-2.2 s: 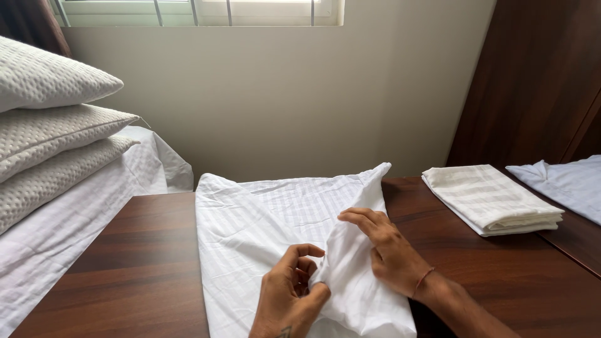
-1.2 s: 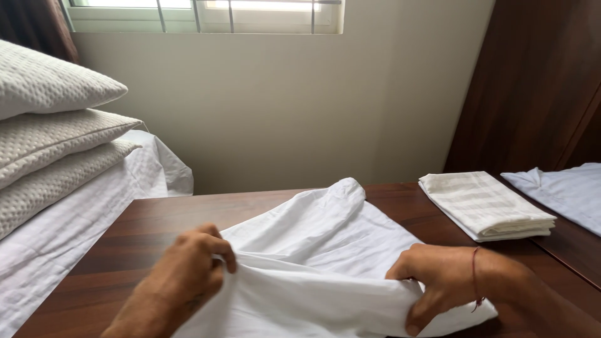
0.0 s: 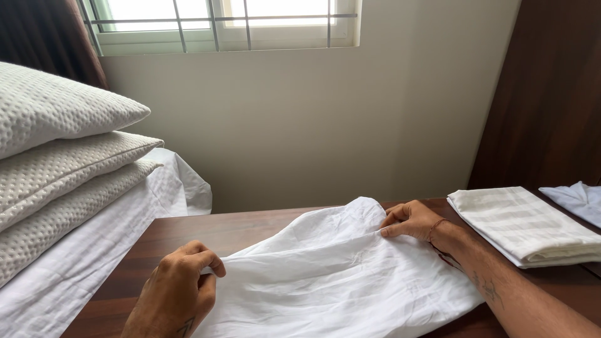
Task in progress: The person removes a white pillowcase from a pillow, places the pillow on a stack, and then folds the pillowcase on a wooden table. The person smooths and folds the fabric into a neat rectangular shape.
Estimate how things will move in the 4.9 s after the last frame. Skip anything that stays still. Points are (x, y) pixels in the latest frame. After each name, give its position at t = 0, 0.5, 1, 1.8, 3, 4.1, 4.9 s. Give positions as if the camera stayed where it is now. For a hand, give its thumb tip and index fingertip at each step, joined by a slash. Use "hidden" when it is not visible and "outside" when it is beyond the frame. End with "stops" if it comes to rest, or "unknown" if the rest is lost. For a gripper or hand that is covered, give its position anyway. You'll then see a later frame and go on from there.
white pillowcase: (333, 280) (331, 281) (334, 278) (288, 232) (301, 174) (321, 302) (320, 297)
left hand: (210, 274)/(219, 273) (220, 291)/(217, 277) (223, 287)/(220, 272) (172, 176)/(171, 165) (182, 175)/(188, 172) outside outside
right hand: (382, 236)/(382, 232) (381, 226)/(383, 219) (385, 213)/(383, 206) (431, 165)/(422, 152) (437, 155)/(426, 149) outside/(479, 330) outside

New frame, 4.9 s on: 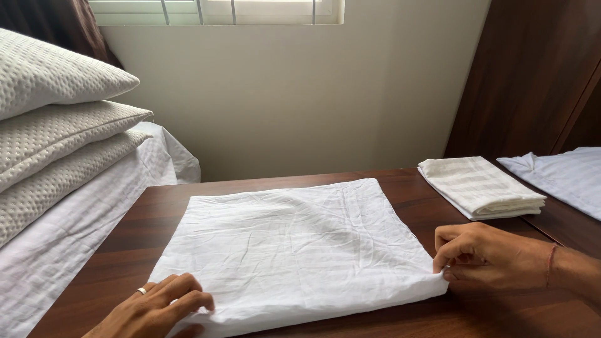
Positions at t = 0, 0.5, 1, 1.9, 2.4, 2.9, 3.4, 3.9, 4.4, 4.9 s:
white pillowcase: (296, 252) (284, 254) stops
left hand: (198, 326)/(206, 311) (172, 334)/(195, 328) (275, 252)/(267, 230) (288, 226)/(273, 206) (226, 224)/(203, 214) (268, 230)/(240, 207) (239, 217)/(235, 211) (288, 238)/(258, 216) (276, 257)/(261, 234) (244, 265)/(213, 230)
right hand: (438, 279)/(437, 279) (395, 278)/(385, 244) (330, 239)/(334, 212) (303, 218)/(306, 200) (341, 208)/(351, 193) (321, 223)/(323, 202) (333, 212)/(342, 195) (329, 229)/(335, 206) (315, 245)/(321, 223) (366, 238)/(368, 213)

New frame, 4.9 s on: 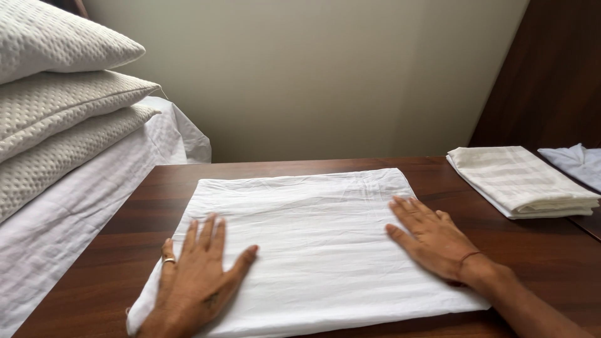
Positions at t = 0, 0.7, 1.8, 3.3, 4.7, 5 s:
white pillowcase: (305, 244) (298, 239) (296, 170) (314, 241) (304, 238) (309, 243)
left hand: (255, 254)/(222, 215) (209, 205)/(190, 201) (168, 96)/(163, 90) (198, 245)/(175, 251) (197, 204)/(183, 196) (248, 203)/(234, 189)
right hand: (389, 231)/(391, 203) (389, 195)/(405, 187) (427, 109)/(431, 96) (409, 228)/(404, 219) (364, 205)/(374, 186) (367, 204)/(373, 187)

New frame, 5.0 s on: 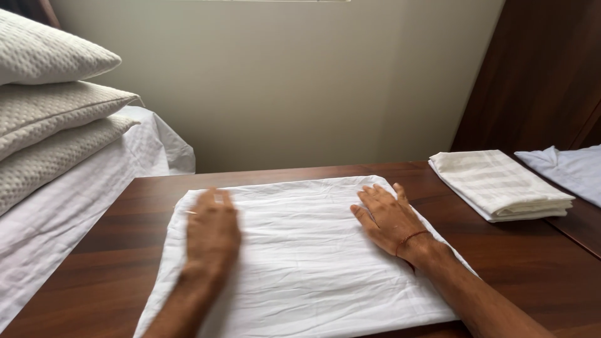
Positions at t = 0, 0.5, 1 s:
left hand: (236, 215)/(221, 201) (262, 239)/(241, 213) (262, 238)/(241, 217)
right hand: (354, 212)/(360, 195) (369, 294)/(352, 219) (380, 233)/(377, 224)

